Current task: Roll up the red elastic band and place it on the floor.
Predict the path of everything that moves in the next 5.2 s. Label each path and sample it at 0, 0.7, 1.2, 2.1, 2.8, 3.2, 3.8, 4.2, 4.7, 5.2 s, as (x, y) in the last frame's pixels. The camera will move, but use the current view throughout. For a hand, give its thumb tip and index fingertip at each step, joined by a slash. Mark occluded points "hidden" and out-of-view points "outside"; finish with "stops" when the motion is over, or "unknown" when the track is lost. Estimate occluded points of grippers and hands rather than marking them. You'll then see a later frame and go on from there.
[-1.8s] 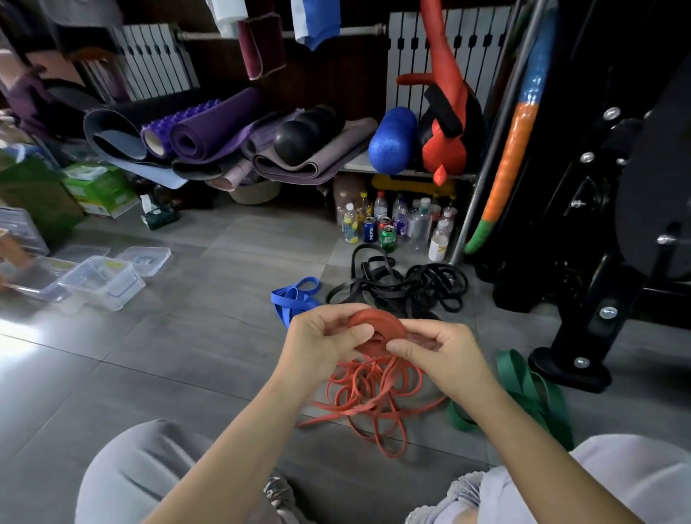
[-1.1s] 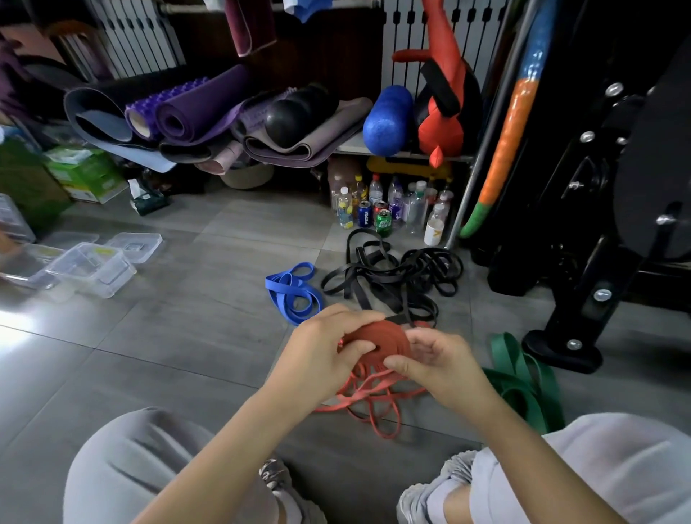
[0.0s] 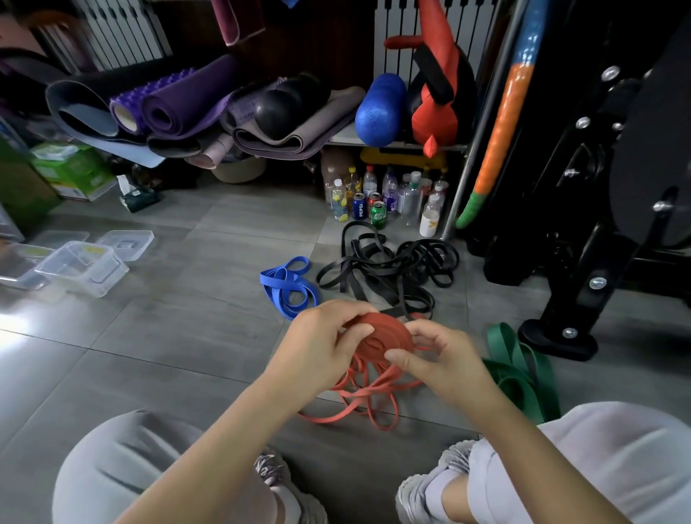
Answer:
red elastic band: (380, 339) (376, 330) (384, 332) (326, 246) (364, 301) (366, 296) (368, 320) (376, 307) (386, 324) (377, 307)
left hand: (366, 322)/(378, 311) (352, 317)/(366, 306) (378, 327)/(399, 300) (319, 242)/(327, 216) (355, 300)/(367, 279) (357, 296)/(363, 275) (360, 321)/(362, 307) (373, 308)/(383, 286) (379, 319)/(408, 276) (364, 302)/(375, 267)
right hand: (384, 355)/(385, 340) (393, 335)/(391, 330) (387, 331)/(386, 325) (432, 221)/(419, 214) (379, 306)/(373, 296) (382, 308)/(381, 291) (382, 322)/(378, 313) (388, 327)/(387, 314) (383, 320)/(378, 308) (392, 320)/(386, 298)

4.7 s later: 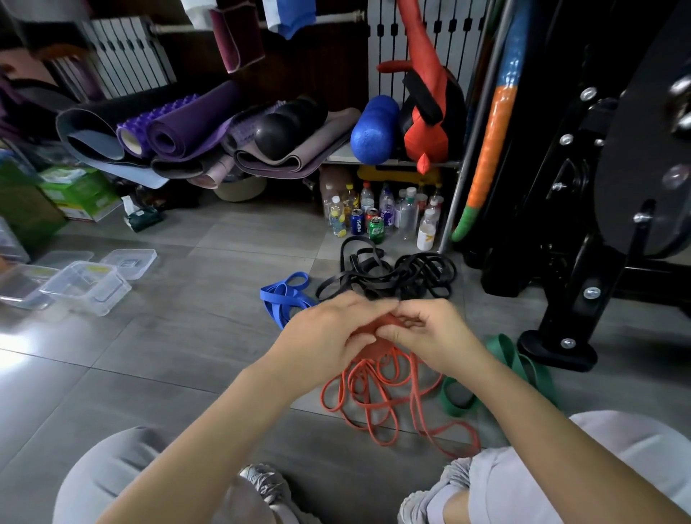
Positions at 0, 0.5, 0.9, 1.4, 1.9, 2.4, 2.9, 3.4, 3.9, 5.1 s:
red elastic band: (378, 335) (368, 319) (374, 322) (370, 340) (375, 319) (378, 350) (372, 319) (372, 328) (369, 311) (373, 324)
left hand: (371, 331)/(397, 288) (356, 314)/(365, 281) (349, 324)/(353, 296) (363, 330)/(379, 295) (362, 318)/(359, 294) (371, 336)/(404, 306) (362, 315)/(371, 284) (365, 319)/(379, 285) (364, 311)/(361, 274) (382, 313)/(385, 286)
right hand: (376, 332)/(371, 320) (382, 331)/(377, 310) (390, 325)/(388, 309) (374, 340)/(376, 325) (393, 329)/(391, 309) (378, 342)/(379, 326) (390, 325)/(388, 308) (379, 326)/(380, 307) (388, 320)/(383, 304) (383, 326)/(380, 312)

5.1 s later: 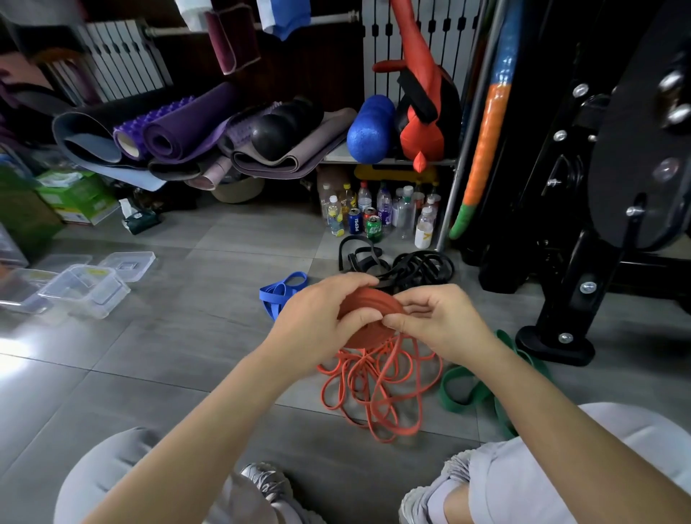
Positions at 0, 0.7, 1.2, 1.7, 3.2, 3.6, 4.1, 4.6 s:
red elastic band: (370, 319) (368, 323) (367, 316) (364, 325) (358, 339) (358, 329) (357, 322) (355, 301)
left hand: (379, 307)/(381, 281) (370, 299)/(378, 293) (353, 292)/(361, 283) (358, 300)/(376, 284) (363, 313)/(373, 305) (347, 305)/(350, 291) (346, 306)/(344, 291) (334, 290)/(334, 285)
right hand: (380, 321)/(377, 307) (374, 316)/(375, 302) (391, 319)/(389, 306) (381, 325)/(380, 308) (366, 326)/(364, 319) (382, 330)/(383, 315) (380, 315)/(386, 303) (395, 299)/(377, 307)

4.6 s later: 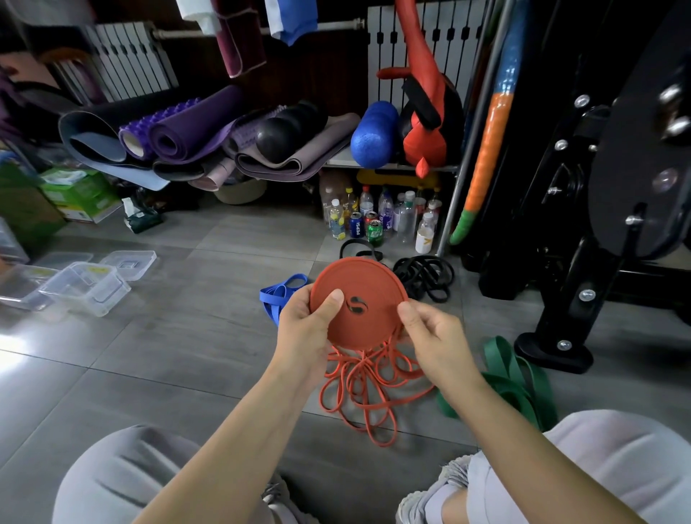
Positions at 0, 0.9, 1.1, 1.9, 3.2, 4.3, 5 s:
red elastic band: (358, 303) (363, 308) (364, 314) (358, 307) (340, 279) (299, 386) (277, 409)
left hand: (338, 291)/(337, 286) (343, 295)/(345, 292) (329, 285)/(341, 287) (344, 294)/(342, 280) (323, 269)/(322, 262) (285, 377)/(275, 376) (265, 408)/(263, 392)
right hand: (398, 301)/(380, 308) (397, 302)/(398, 285) (398, 302)/(400, 286) (395, 297)/(395, 280) (387, 288)/(387, 272) (293, 373)/(313, 365) (280, 393)/(284, 378)

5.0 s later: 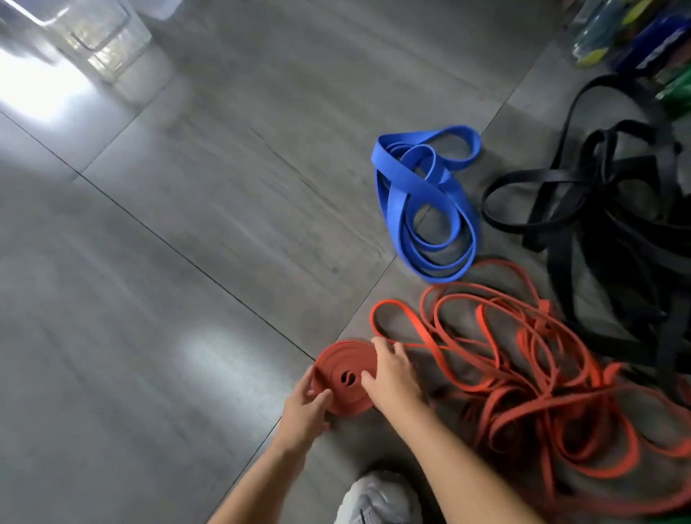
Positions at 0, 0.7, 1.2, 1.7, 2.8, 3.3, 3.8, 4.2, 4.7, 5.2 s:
red elastic band: (347, 377) (346, 374) (361, 413) hidden hidden hidden hidden hidden hidden hidden
red elastic band: (534, 389) (545, 391) (589, 407) hidden hidden hidden hidden hidden hidden hidden
left hand: (331, 396)/(335, 368) (350, 418)/(361, 369) (455, 458)/(437, 418) unknown
right hand: (361, 368)/(374, 337) (448, 387)/(448, 367) outside unknown

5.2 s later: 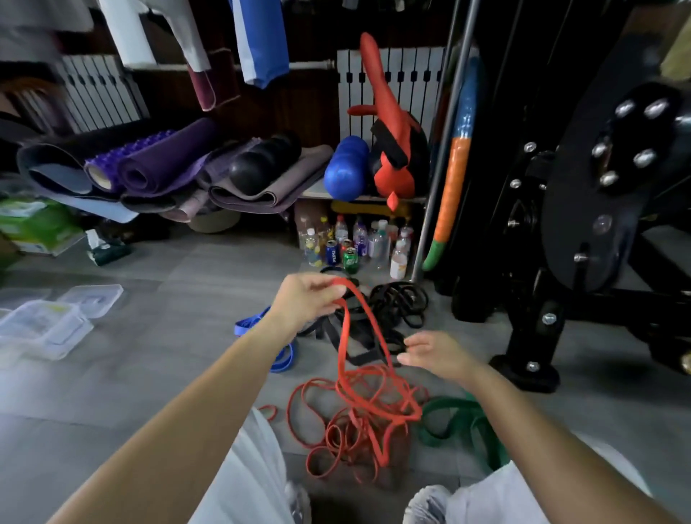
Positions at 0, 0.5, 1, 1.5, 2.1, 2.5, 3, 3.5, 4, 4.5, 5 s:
red elastic band: (367, 362) (376, 397) (381, 419) (389, 447) (383, 403) (377, 394) (384, 404) (382, 399) (379, 398) (380, 398) (375, 394)
left hand: (341, 291)/(342, 285) (375, 369)/(378, 353) (369, 410)/(366, 397) (366, 412)/(367, 398) (376, 410)/(375, 406) (368, 396)/(378, 384) (380, 405)/(386, 393) (372, 409)/(376, 400) (364, 404)/(372, 391) (374, 410)/(373, 404) (383, 405)/(390, 389)
right hand: (398, 362)/(404, 350) (369, 389)/(366, 377) (383, 418)/(375, 400) (376, 426)/(368, 414) (384, 414)/(383, 404) (379, 411)/(373, 393) (381, 415)/(377, 401) (384, 407)/(382, 395) (380, 411)/(380, 402) (384, 409)/(386, 394) (380, 409)/(375, 396)

